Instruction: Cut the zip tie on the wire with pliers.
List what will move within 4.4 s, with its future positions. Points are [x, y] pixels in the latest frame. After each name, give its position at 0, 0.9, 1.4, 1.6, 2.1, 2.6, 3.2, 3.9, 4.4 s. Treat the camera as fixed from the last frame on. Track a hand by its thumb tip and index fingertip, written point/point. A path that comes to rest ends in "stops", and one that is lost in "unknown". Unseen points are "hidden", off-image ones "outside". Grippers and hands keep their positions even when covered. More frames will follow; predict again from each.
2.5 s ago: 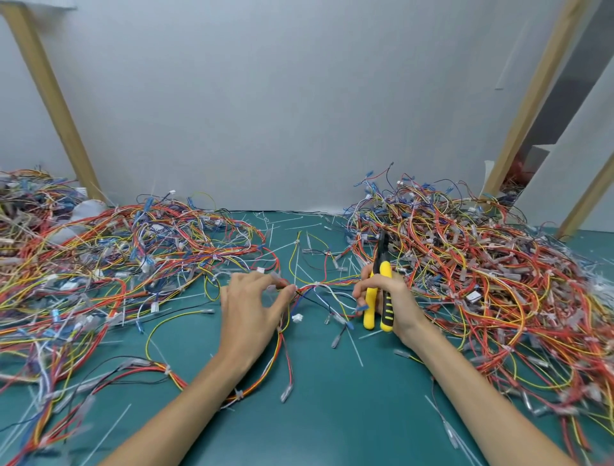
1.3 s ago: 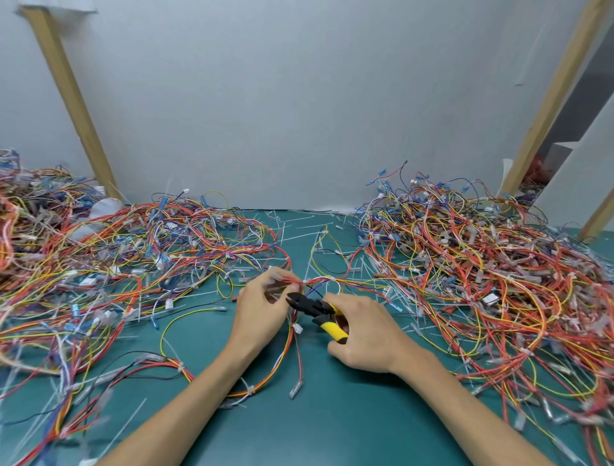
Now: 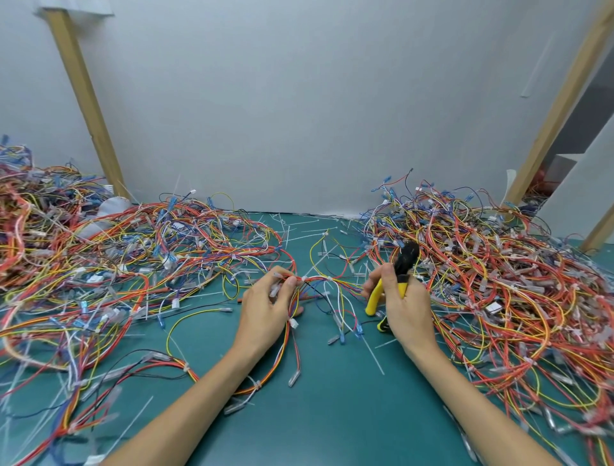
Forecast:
yellow and black pliers: [395, 281] [396, 281] [403, 281] [406, 282] [404, 282] [382, 269] [351, 296] stops
multicolored zip-tied wire bundle: [301, 282] [299, 279] [300, 279] [300, 279] [301, 280] [301, 276] [304, 278] [313, 285] [317, 287]
left hand: [293, 278]/[298, 286] [288, 276]/[293, 285] [290, 276]/[295, 286] [290, 277]/[295, 286] [293, 278]/[297, 287] [294, 276]/[298, 279] [300, 279]/[302, 282] [304, 291]/[315, 285] [307, 293]/[323, 282]
right hand: [386, 262]/[369, 281] [376, 273]/[368, 294] [383, 274]/[380, 296] [384, 274]/[381, 294] [383, 278]/[381, 296] [367, 294]/[375, 281] [352, 318]/[359, 291] [349, 321]/[353, 293] [349, 315]/[351, 292]

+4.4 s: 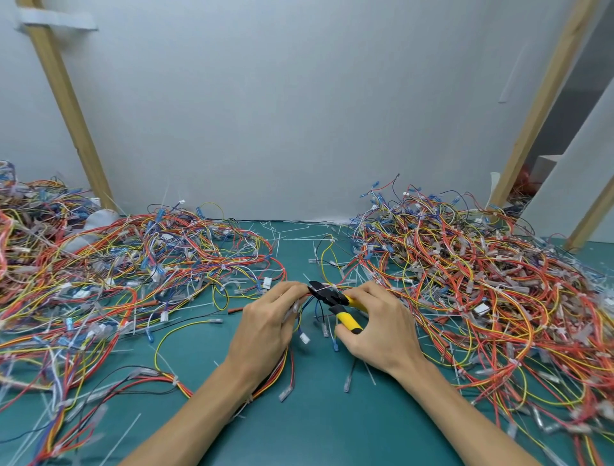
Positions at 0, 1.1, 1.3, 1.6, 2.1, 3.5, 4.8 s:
left hand: [296, 301]/[312, 290] [296, 302]/[312, 290] [297, 303]/[312, 291] [299, 303]/[313, 291] [303, 301]/[313, 293] [305, 299]/[308, 302] [299, 296]/[303, 304]
right hand: [338, 322]/[340, 299] [336, 322]/[343, 308] [338, 321]/[343, 309] [336, 323]/[345, 307] [336, 320]/[344, 310] [336, 322]/[347, 318] [326, 314]/[347, 301]

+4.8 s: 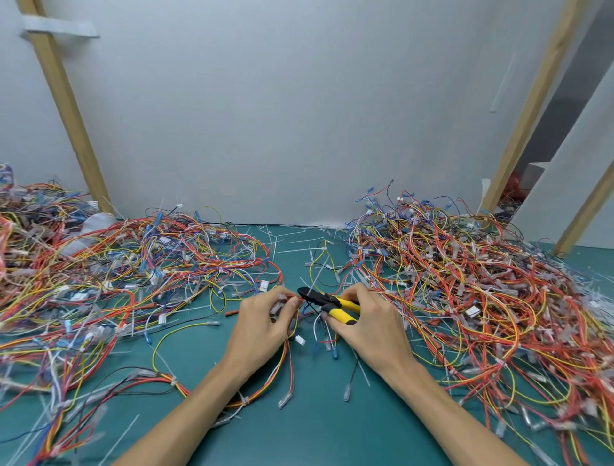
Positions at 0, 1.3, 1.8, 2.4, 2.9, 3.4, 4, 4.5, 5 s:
yellow and black pliers: [333, 306] [334, 299] [327, 305] [326, 305] [327, 306] [326, 306] [330, 300] [364, 284] [365, 281]
multicolored zip-tied wire bundle: [299, 302] [285, 293] [280, 291] [284, 294] [286, 295] [287, 296] [289, 294] [297, 303] [301, 309]
left hand: [296, 298]/[299, 306] [279, 289]/[285, 300] [273, 286]/[276, 299] [283, 295]/[289, 293] [285, 295]/[289, 296] [284, 296]/[287, 301] [291, 292]/[292, 298] [285, 321]/[288, 261] [297, 322]/[276, 339]
right hand: [322, 316]/[342, 303] [327, 306]/[336, 302] [319, 314]/[328, 300] [319, 312]/[326, 301] [320, 310]/[336, 321] [319, 309]/[337, 319] [323, 303]/[338, 315] [366, 276]/[355, 299] [351, 285]/[360, 297]

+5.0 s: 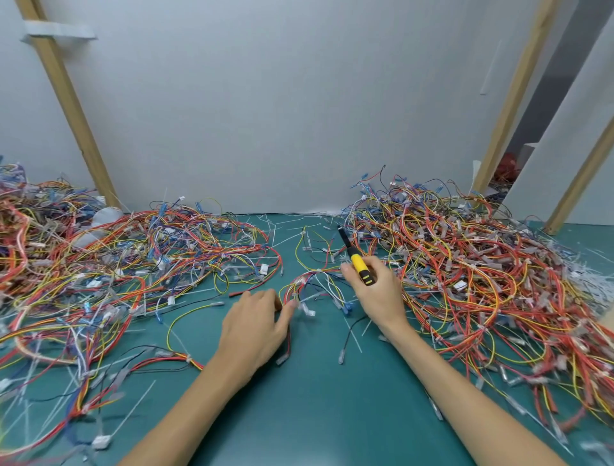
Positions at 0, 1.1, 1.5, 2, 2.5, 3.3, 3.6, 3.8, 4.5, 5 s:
yellow and black pliers: [357, 259] [383, 259] [383, 261] [393, 258] [355, 282] [352, 280] [352, 279] [353, 277] [358, 260] [357, 266]
multicolored zip-tied wire bundle: [297, 286] [318, 299] [319, 301] [326, 281] [300, 301] [312, 309] [304, 303] [305, 302] [291, 288] [285, 285]
left hand: [294, 298]/[276, 314] [312, 305]/[310, 303] [316, 306]/[310, 313] [306, 286]/[302, 289] [290, 296]/[292, 316] [310, 312]/[321, 322] [305, 311]/[317, 314] [304, 311]/[317, 314] [295, 289]/[301, 291] [289, 286]/[296, 285]
right hand: [343, 263]/[352, 275] [355, 284]/[365, 268] [354, 283]/[366, 269] [369, 267]/[376, 265] [352, 290]/[363, 270] [348, 291]/[359, 269] [348, 290]/[359, 269] [349, 289]/[359, 268] [345, 268]/[360, 262] [347, 271]/[366, 283]

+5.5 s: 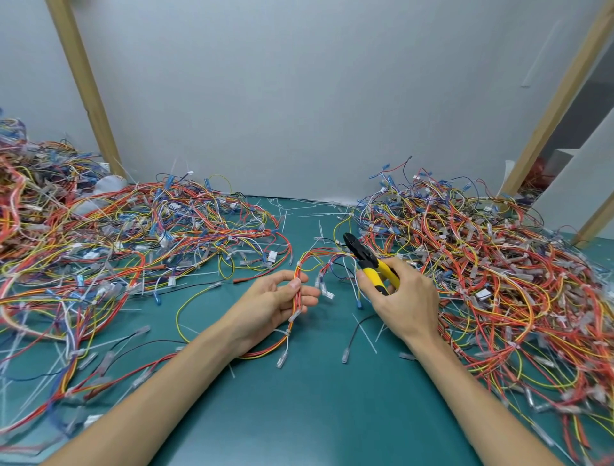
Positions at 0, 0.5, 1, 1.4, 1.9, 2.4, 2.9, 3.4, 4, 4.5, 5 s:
yellow and black pliers: [371, 266] [371, 266] [370, 266] [369, 267] [362, 266] [362, 268] [339, 284] stops
multicolored zip-tied wire bundle: [297, 279] [298, 278] [299, 280] [299, 280] [302, 283] [301, 282] [305, 292] stops
left hand: [302, 281]/[309, 280] [304, 282]/[311, 281] [304, 282]/[312, 283] [303, 283]/[313, 283] [300, 279]/[318, 283] [302, 279]/[313, 279] [307, 288]/[314, 290] [308, 291]/[312, 295] stops
right hand: [360, 272]/[377, 278] [362, 270]/[382, 290] [361, 272]/[379, 290] [360, 274]/[378, 288] [353, 279]/[371, 273] [355, 283]/[368, 257] [340, 299]/[347, 271] [337, 298]/[346, 276] [336, 300]/[346, 284] stops

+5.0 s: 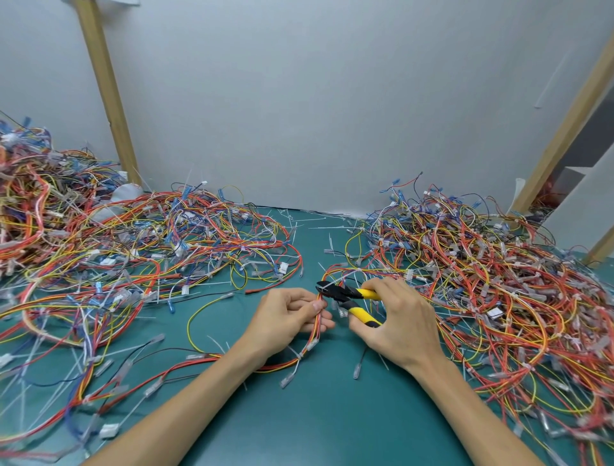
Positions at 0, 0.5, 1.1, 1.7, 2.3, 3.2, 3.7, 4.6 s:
yellow and black pliers: [351, 301] [351, 303] [365, 294] [401, 268] [389, 276] [395, 273] [382, 280] [387, 276]
multicolored zip-tied wire bundle: [319, 309] [318, 311] [319, 302] [348, 287] [331, 315] [328, 307] [327, 312] [299, 294]
left hand: [321, 304]/[324, 309] [320, 305]/[324, 312] [319, 302]/[325, 308] [353, 277]/[347, 285] [310, 354]/[320, 339] [342, 313]/[331, 310] [332, 302]/[342, 309] [317, 282]/[329, 283]
right hand: [351, 316]/[362, 297] [352, 318]/[362, 304] [361, 309]/[374, 303] [390, 280]/[414, 261] [376, 284]/[394, 271] [381, 281]/[396, 271] [368, 289]/[382, 274] [374, 286]/[391, 292]

